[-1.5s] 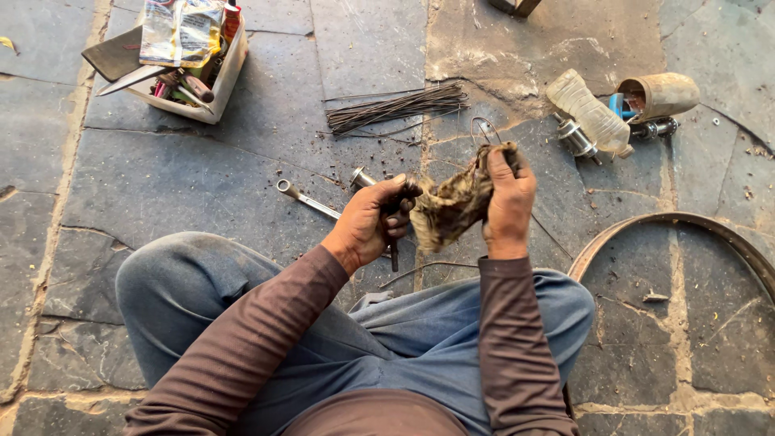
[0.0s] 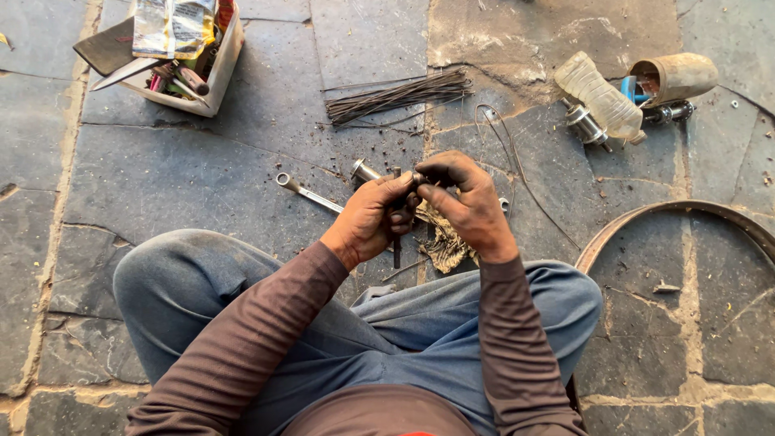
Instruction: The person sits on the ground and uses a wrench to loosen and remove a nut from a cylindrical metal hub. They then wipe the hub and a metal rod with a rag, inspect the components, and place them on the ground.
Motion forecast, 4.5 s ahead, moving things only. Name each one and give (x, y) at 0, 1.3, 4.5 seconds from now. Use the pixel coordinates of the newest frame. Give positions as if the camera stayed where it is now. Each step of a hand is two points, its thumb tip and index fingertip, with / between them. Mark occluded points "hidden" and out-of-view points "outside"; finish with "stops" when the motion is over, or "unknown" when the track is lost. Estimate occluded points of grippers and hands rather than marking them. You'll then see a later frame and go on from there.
dark metal axle rod: (397, 225) (343, 168) (344, 185)
left hand: (404, 175)/(414, 185) (344, 134)/(348, 126) unknown
right hand: (431, 191)/(431, 169) (399, 197)/(408, 198) (410, 192)/(420, 183)

